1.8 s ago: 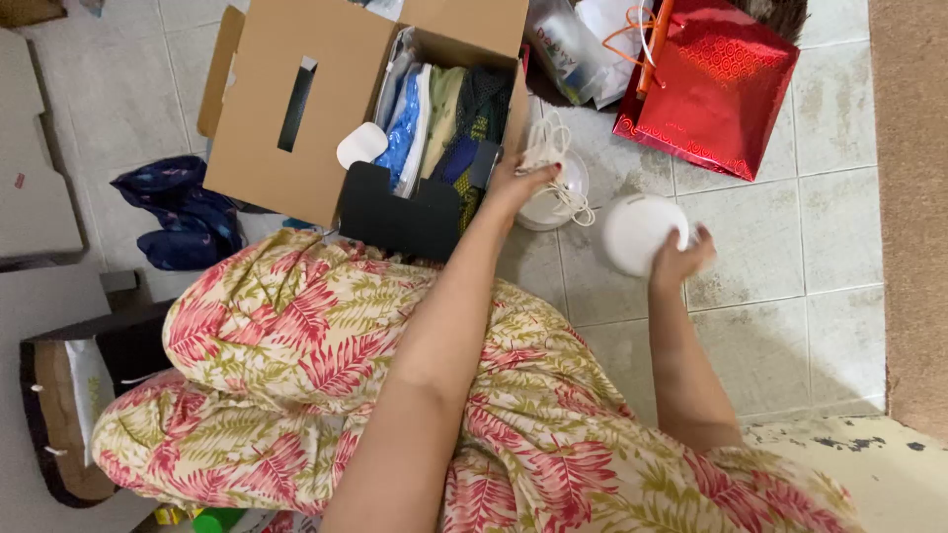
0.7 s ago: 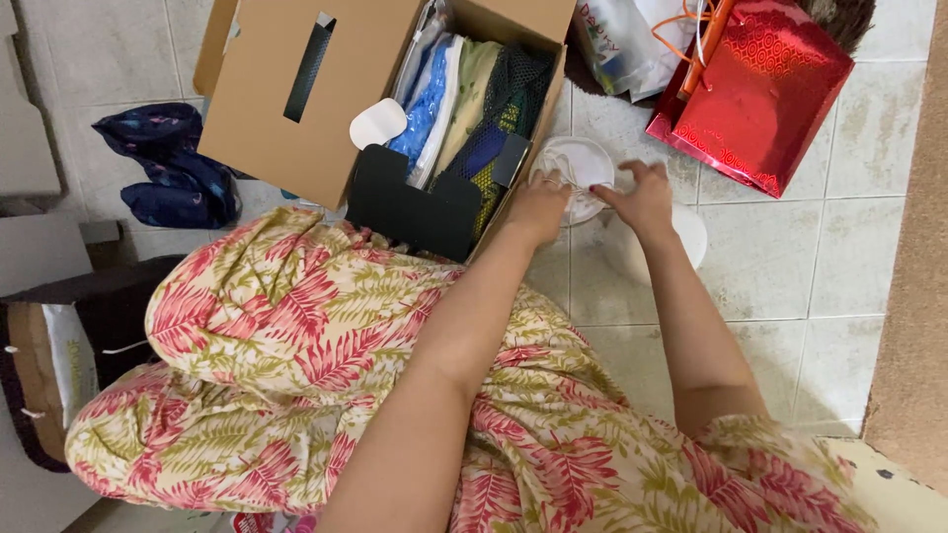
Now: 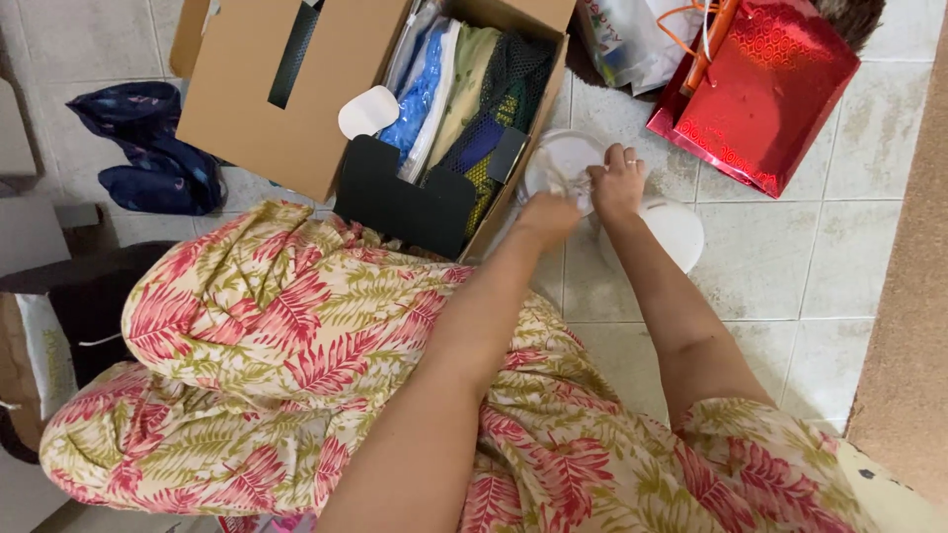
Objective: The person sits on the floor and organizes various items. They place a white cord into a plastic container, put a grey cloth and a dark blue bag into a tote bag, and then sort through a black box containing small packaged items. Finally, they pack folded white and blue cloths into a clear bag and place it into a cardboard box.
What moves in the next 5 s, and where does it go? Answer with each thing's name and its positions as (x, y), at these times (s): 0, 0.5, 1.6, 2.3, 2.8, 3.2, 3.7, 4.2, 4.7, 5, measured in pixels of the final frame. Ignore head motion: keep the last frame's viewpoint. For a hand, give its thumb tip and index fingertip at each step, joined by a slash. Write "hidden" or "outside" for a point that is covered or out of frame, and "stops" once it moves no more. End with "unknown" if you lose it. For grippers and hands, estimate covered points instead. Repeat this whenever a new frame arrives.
white cord: (563, 181) (559, 166) (577, 171) (583, 160) (583, 160) (583, 160) hidden hidden hidden hidden
round white plastic container lid: (670, 237) (670, 237) (670, 237) (628, 232) (620, 243) (669, 210) (591, 158) (578, 152) (599, 148) (617, 150)
left hand: (562, 220)/(559, 219) (548, 199)/(553, 177) (543, 214)/(558, 179) (616, 252)/(604, 239) (579, 259)/(574, 252) (647, 243)/(646, 203) (599, 193)/(565, 144) (576, 209)/(546, 161) (578, 203)/(554, 163) (609, 218)/(601, 183)
right hand: (595, 177)/(589, 172) (553, 207)/(569, 163) (595, 193)/(597, 177) (669, 219)/(658, 225) (662, 233)/(656, 234) (726, 204)/(690, 193) (629, 137)/(633, 130) (607, 150)/(626, 121) (624, 143)/(635, 127) (647, 137)/(654, 114)

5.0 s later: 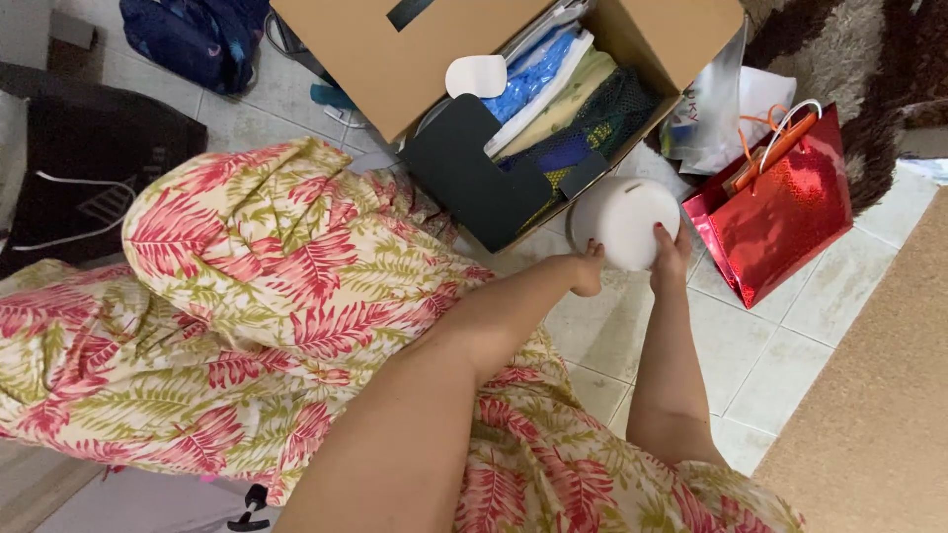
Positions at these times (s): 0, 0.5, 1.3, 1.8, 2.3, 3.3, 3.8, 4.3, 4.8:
Snobby cardboard box: (526, 96) (526, 96) (526, 96) (526, 96) (526, 96) (526, 96) (526, 96) (526, 96) outside
small crumpled grey striped cloth: hidden hidden (247, 112) (278, 107) (213, 13) (289, 119) (308, 126) stops
small clear packet of colorful items: hidden hidden hidden outside outside (189, 134) (123, 17) (147, 24) (189, 18)
left hand: (589, 278)/(594, 244) (602, 257)/(611, 244) (181, 66)/(184, 61) (294, 133)/(304, 126) (195, 36)/(199, 18) (214, 139)/(232, 142) (222, 64)/(243, 55) (230, 51)/(262, 51) (233, 46)/(259, 40)
right hand: (655, 224)/(667, 208) (633, 223)/(675, 205) outside (275, 103)/(258, 87) outside (284, 126)/(273, 95) (214, 18)/(212, 1) (239, 26)/(236, 17) outside/(266, 1)

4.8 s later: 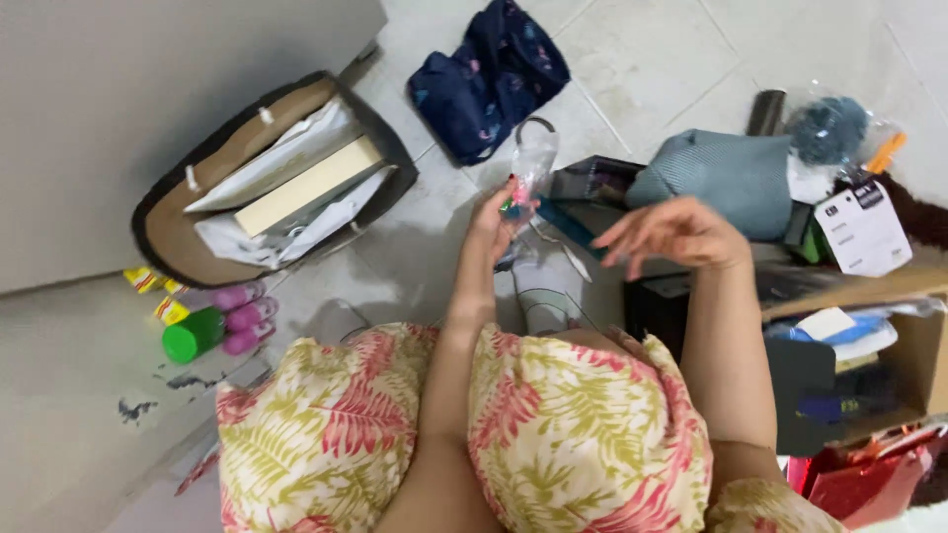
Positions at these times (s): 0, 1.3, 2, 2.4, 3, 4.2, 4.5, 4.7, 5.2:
Snobby cardboard box: (837, 341) (801, 349) stops
small clear packet of colorful items: (526, 178) hidden hidden hidden (475, 194) stops
grey-blue mesh zip pouch: (718, 178) (610, 178) (600, 171) outside (273, 37) (333, 205) (329, 196) (347, 194) (291, 218)
left hand: (508, 175)/(526, 175) (555, 177)/(551, 150) (543, 174)/(537, 138) (598, 52)/outside (241, 181)/(163, 78) (320, 248)/(331, 180) (341, 230)/(336, 161) (344, 213)/(356, 173) (261, 264)/(257, 236)
right hand: (677, 235)/(633, 235) (733, 173)/(683, 149) (644, 167)/(655, 147) (570, 71)/outside (321, 98)/(310, 38) (363, 142)/(340, 132) (360, 144)/(342, 126) (368, 149)/(340, 118) (316, 205)/(276, 167)

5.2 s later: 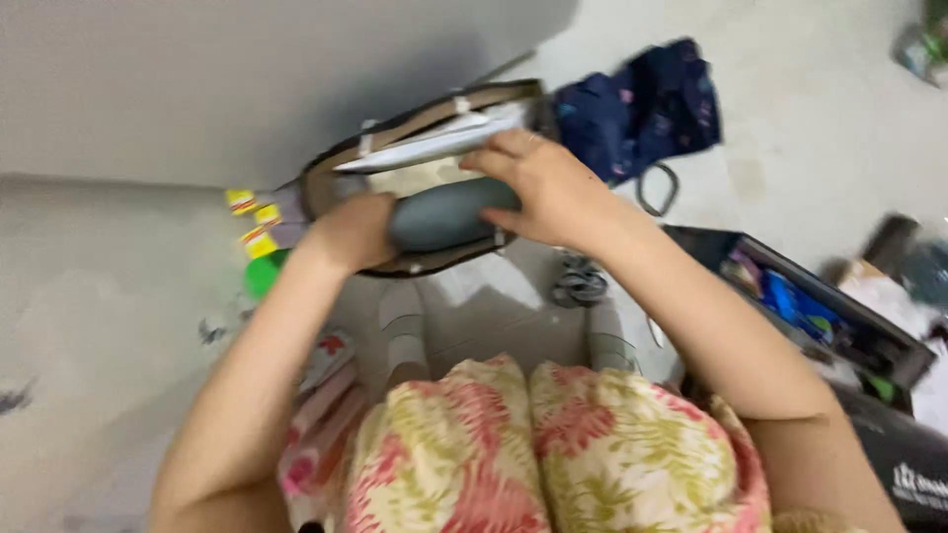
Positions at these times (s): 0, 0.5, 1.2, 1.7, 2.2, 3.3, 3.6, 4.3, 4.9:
grey-blue mesh zip pouch: (449, 216) (422, 219) (405, 305) stops
navy flamingo-print bag: (640, 111) (640, 111) (640, 111) (639, 114) (673, 41) (520, 90) (480, 153) (860, 178) (747, 194)
left hand: (390, 249)/(392, 220) (374, 215)/(351, 193) (340, 210)/(315, 192) (404, 198)/(350, 142) (465, 186)/(460, 147) (539, 138)/(536, 106) (708, 245)/(705, 231) (659, 276)/(628, 185) (705, 352)/(594, 141)
right hand: (494, 214)/(472, 168) (493, 183)/(487, 183) (504, 180)/(489, 153) (675, 117)/(728, 121) (757, 52)/(793, 47) outside/(775, 138) (650, 140)/(580, 128) (802, 243)/(908, 158) (699, 325)/(933, 262)

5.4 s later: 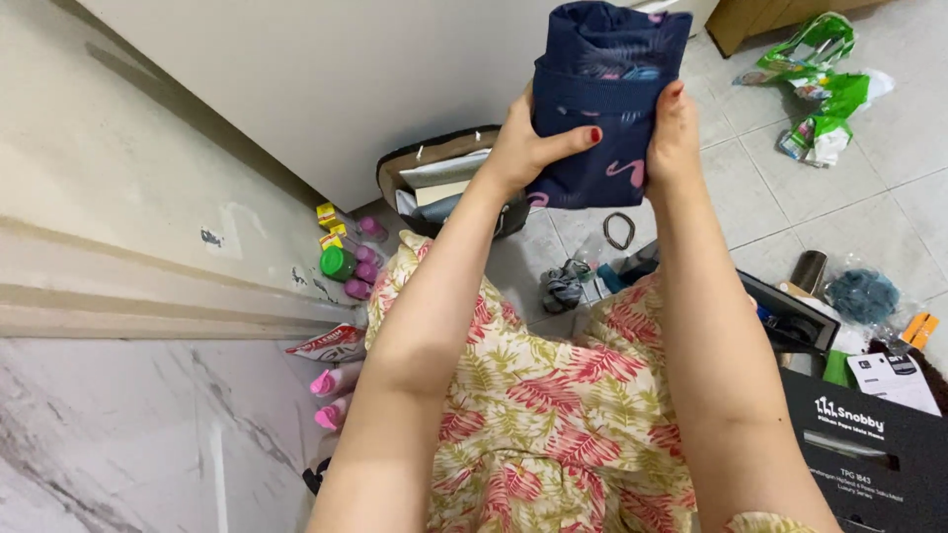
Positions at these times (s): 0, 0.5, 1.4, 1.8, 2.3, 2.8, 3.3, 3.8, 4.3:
navy flamingo-print bag: (604, 107) (564, 112) (445, 186) (464, 176) (462, 162) (454, 181) (612, 112) stops
black tote bag with white rope handles: (444, 185) (444, 185) (467, 186) (462, 181) (468, 172) (460, 184) (457, 189) (457, 212) (492, 215)
left hand: (592, 135)/(578, 79) (529, 103)/(503, 49) (442, 239)/(388, 206) (439, 238)/(411, 152) (441, 202)/(425, 148) (446, 207)/(410, 135) (410, 147)/(411, 143) (488, 198)/(479, 138) (518, 130)/(520, 101)
right hand: (673, 93)/(626, 88) (569, 129)/(551, 66) (440, 211)/(425, 166) (469, 146)/(463, 109) (523, 209)/(510, 167) (485, 199)/(492, 192) (489, 236)/(472, 237) (491, 158)/(493, 152) (503, 145)/(495, 138)

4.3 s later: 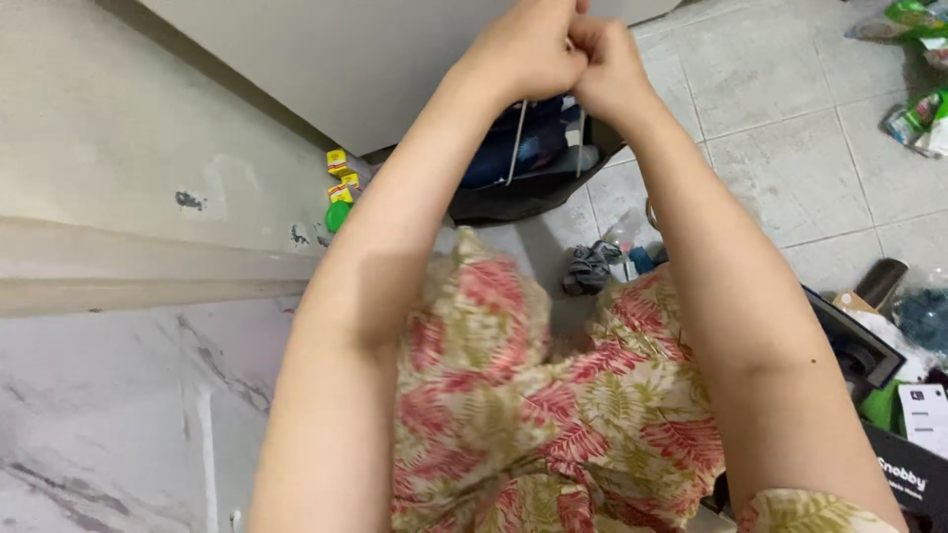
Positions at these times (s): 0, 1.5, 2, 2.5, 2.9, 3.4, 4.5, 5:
small crumpled grey striped cloth: (590, 268) (590, 268) (624, 247) (654, 228) (656, 173) (579, 204) stops
black tote bag with white rope handles: (530, 155) (693, 55) stops
narrow black box of packaged items: (844, 343) (844, 343) (844, 343) (844, 343) (844, 343) (869, 261) (841, 284) (818, 287)
right hand: (555, 70)/(547, 60) (711, 25)/(718, 37) unknown

